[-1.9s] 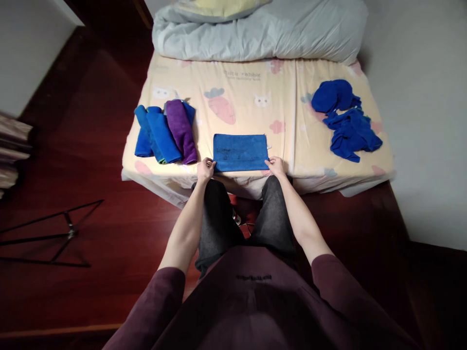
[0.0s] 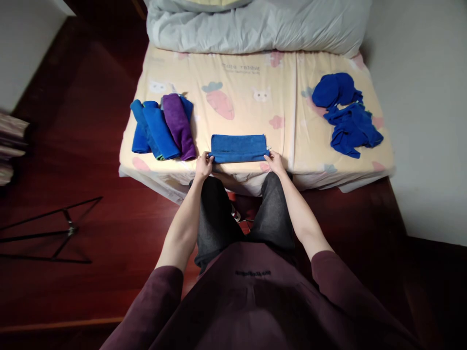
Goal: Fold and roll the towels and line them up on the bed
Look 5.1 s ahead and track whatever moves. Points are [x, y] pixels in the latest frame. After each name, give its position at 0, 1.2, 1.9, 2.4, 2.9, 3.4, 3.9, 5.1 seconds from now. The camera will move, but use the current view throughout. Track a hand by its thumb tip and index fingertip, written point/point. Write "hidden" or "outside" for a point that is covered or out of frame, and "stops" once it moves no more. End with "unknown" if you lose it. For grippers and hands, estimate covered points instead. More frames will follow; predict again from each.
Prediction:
teal-blue towel: [239, 149] [238, 153] [238, 154] [239, 154] [239, 152] [238, 151] [237, 156] [237, 159]
left hand: [212, 157]/[212, 155] [212, 158]/[210, 158] [210, 161]/[214, 158] [220, 165]/[219, 156] [213, 167]/[219, 154] [212, 162]/[216, 153] [210, 155]/[210, 148] [213, 159]/[209, 158]

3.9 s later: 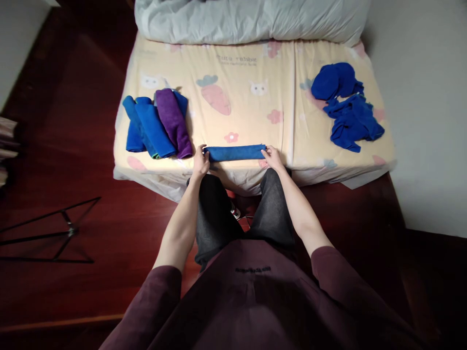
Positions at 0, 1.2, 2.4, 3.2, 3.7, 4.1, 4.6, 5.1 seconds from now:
teal-blue towel: [235, 153] [234, 156] [240, 153] [210, 112] [200, 120] [192, 119] [192, 119] [191, 115]
left hand: [207, 152]/[207, 145] [210, 156]/[206, 155] [215, 146]/[208, 147] [188, 96]/[182, 85] [189, 120]/[179, 108] [188, 123]/[177, 112] [188, 124]/[178, 114] [182, 136]/[155, 117]
right hand: [260, 151]/[261, 151] [262, 153]/[261, 149] [263, 154]/[261, 151] [194, 136]/[203, 125] [188, 141]/[196, 132] [185, 143]/[190, 128] [185, 141]/[191, 129] [194, 149]/[200, 123]

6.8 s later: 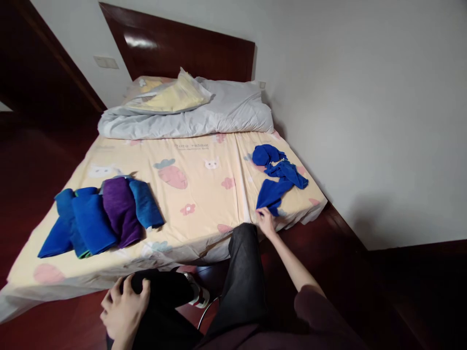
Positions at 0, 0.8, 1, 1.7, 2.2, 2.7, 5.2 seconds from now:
long royal blue towel: [274, 192] [260, 298] [261, 310] [252, 324] [266, 304] [203, 291] [224, 199]
left hand: [145, 275]/[133, 275] [251, 342]/[260, 334] outside outside [187, 287]/[198, 279] [34, 307]/[50, 286] [156, 224]/[158, 226]
right hand: [258, 212]/[254, 212] outside outside outside/[305, 337] [326, 325]/[327, 312] [310, 288]/[313, 281] [287, 204]/[284, 203]

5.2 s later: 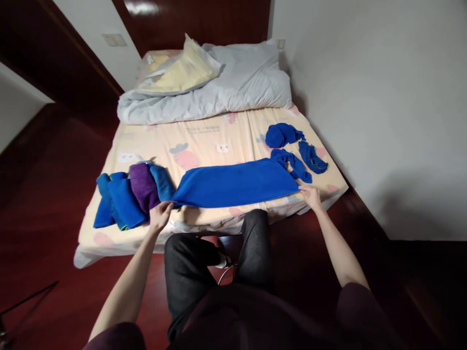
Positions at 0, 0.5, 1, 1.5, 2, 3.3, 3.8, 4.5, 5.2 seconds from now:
crumpled blue towel: [291, 161] [286, 156] [290, 149] [298, 142] stops
left hand: [175, 206]/[177, 207] [220, 200]/[220, 202] [221, 200]/[221, 203] [221, 200]/[221, 203] [222, 200]/[221, 202] [175, 195]/[176, 192] [188, 174]/[190, 172] [200, 178]/[197, 171] [201, 178]/[194, 170]
right hand: [301, 191]/[298, 190] [295, 168]/[293, 163] [292, 146]/[296, 142] [282, 162]/[283, 160] [287, 161]/[287, 160] [284, 162]/[285, 159] [285, 160]/[284, 158] [285, 158]/[284, 157] [269, 167]/[273, 159]

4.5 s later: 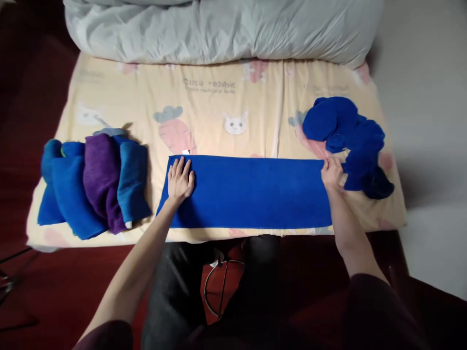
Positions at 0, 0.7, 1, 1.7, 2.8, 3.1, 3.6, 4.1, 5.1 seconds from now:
left hand: [194, 172]/[191, 159] [195, 172]/[187, 157] [193, 168]/[183, 155] [192, 194]/[185, 179] [185, 167]/[175, 156] [181, 213]/[171, 196] [190, 263]/[184, 245] [193, 262]/[190, 244] [237, 205]/[243, 196]
right hand: [328, 160]/[325, 158] [299, 170]/[307, 158] [311, 168]/[321, 158] [302, 199]/[308, 186] [313, 172]/[322, 164] [322, 208]/[327, 196] [296, 256]/[300, 242] [247, 251]/[250, 245] [250, 223]/[248, 223]

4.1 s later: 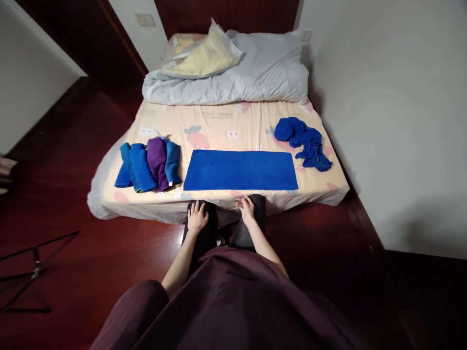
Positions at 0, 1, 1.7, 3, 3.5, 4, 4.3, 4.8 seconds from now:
long royal blue towel: [241, 170] [240, 170] [240, 171] [245, 173] [256, 140] [264, 131] [265, 135] [255, 153]
left hand: [207, 213]/[204, 204] [235, 174]/[239, 171] [246, 154]/[249, 152] [244, 135]/[245, 135] [223, 82]/[218, 82] [215, 69]/[213, 66] [221, 71]/[218, 73] [198, 117]/[200, 113]
right hand: [242, 197]/[243, 196] [243, 189]/[242, 189] [243, 191]/[241, 189] [266, 189]/[262, 192] [307, 133]/[312, 130] [327, 104]/[330, 104] [330, 108]/[337, 107] [312, 145]/[317, 140]

